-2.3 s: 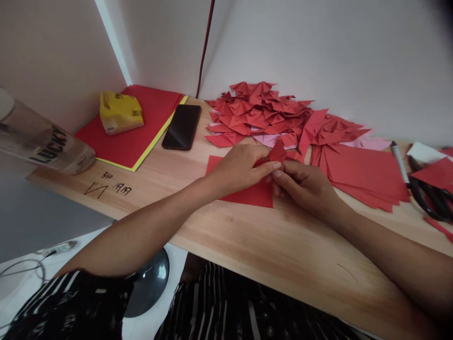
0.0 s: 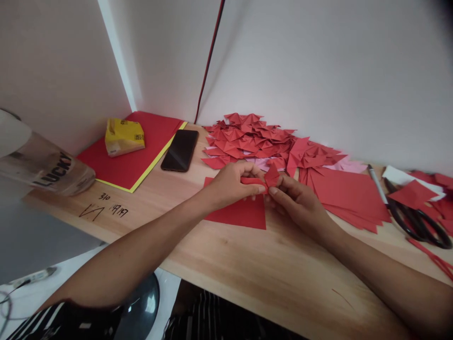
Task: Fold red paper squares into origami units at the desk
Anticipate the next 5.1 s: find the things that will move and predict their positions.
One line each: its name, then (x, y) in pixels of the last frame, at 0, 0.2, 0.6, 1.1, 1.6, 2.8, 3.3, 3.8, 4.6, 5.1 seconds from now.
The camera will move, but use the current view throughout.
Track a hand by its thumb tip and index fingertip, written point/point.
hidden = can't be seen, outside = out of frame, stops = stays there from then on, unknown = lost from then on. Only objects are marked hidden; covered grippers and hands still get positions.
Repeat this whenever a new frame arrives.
folded red origami unit: (269, 178) (269, 178) (273, 187) (273, 186) (267, 189) (268, 187) stops
left hand: (268, 190)/(263, 185) (263, 188)/(262, 181) (263, 182)/(269, 188) (266, 181)/(267, 188) (258, 183)/(266, 189) (258, 185)/(266, 185) (265, 186)/(265, 189) (261, 184)/(262, 192) stops
right hand: (268, 189)/(272, 198) (268, 188)/(269, 195) (273, 189)/(276, 181) (279, 187)/(280, 182) (273, 191)/(273, 190) (275, 183)/(272, 185) (269, 187)/(271, 192) (270, 188)/(268, 191) stops

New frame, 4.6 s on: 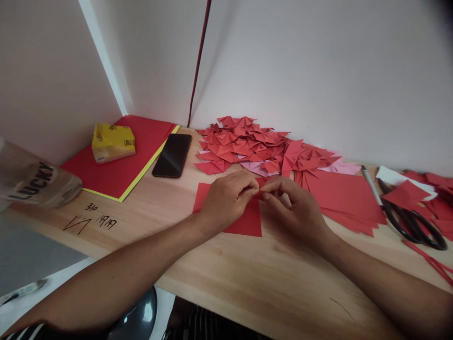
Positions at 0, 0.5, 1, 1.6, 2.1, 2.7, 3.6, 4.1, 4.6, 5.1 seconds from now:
left hand: (255, 190)/(257, 196) (255, 190)/(256, 195) (256, 189)/(257, 196) (257, 190)/(256, 195) (251, 184)/(252, 189) (261, 192)/(259, 197) (266, 194)/(265, 201) (265, 196)/(263, 200) (267, 196)/(267, 202) (259, 191)/(261, 194)

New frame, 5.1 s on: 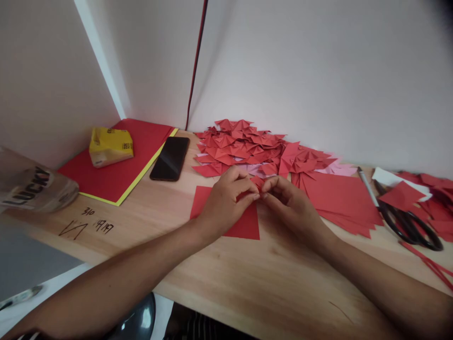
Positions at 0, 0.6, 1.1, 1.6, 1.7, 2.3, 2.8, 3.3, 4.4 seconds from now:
flat red paper square: (226, 212) (226, 212) (226, 212) (220, 211) (219, 211) (217, 212) stops
left hand: (257, 194)/(258, 196) (249, 189)/(249, 194) (251, 189)/(249, 190) (256, 193)/(246, 203) (255, 194)/(246, 204) (255, 194)/(252, 206) (257, 195)/(251, 207) (257, 195)/(256, 204) (256, 196)/(246, 207)
right hand: (262, 194)/(265, 193) (260, 192)/(263, 191) (256, 195)/(265, 206) (257, 198)/(263, 208) (257, 199)/(264, 209) (258, 198)/(269, 211) (258, 198)/(266, 211) (261, 199)/(264, 212) (259, 200)/(262, 212)

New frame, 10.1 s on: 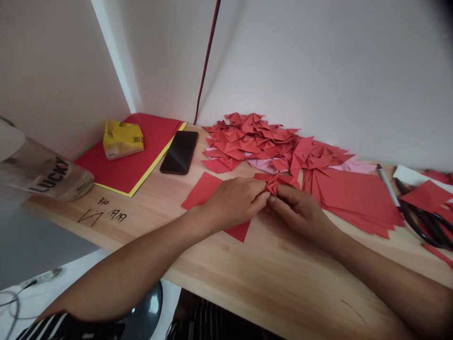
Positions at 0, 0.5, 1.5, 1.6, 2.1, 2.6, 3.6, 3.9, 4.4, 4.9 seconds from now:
left hand: (264, 193)/(258, 201) (265, 194)/(257, 201) (265, 193)/(257, 203) (265, 193)/(259, 203) (270, 190)/(258, 202) (269, 191)/(259, 203) (262, 188)/(264, 200) (263, 189)/(265, 199) (265, 192)/(267, 202) (272, 198)/(269, 204)
right hand: (269, 197)/(271, 209) (269, 197)/(272, 210) (269, 196)/(271, 210) (269, 196)/(270, 209) (271, 195)/(273, 209) (271, 194)/(274, 207) (271, 194)/(271, 194) (272, 193)/(276, 188) (274, 192)/(275, 195) (275, 191)/(278, 193)

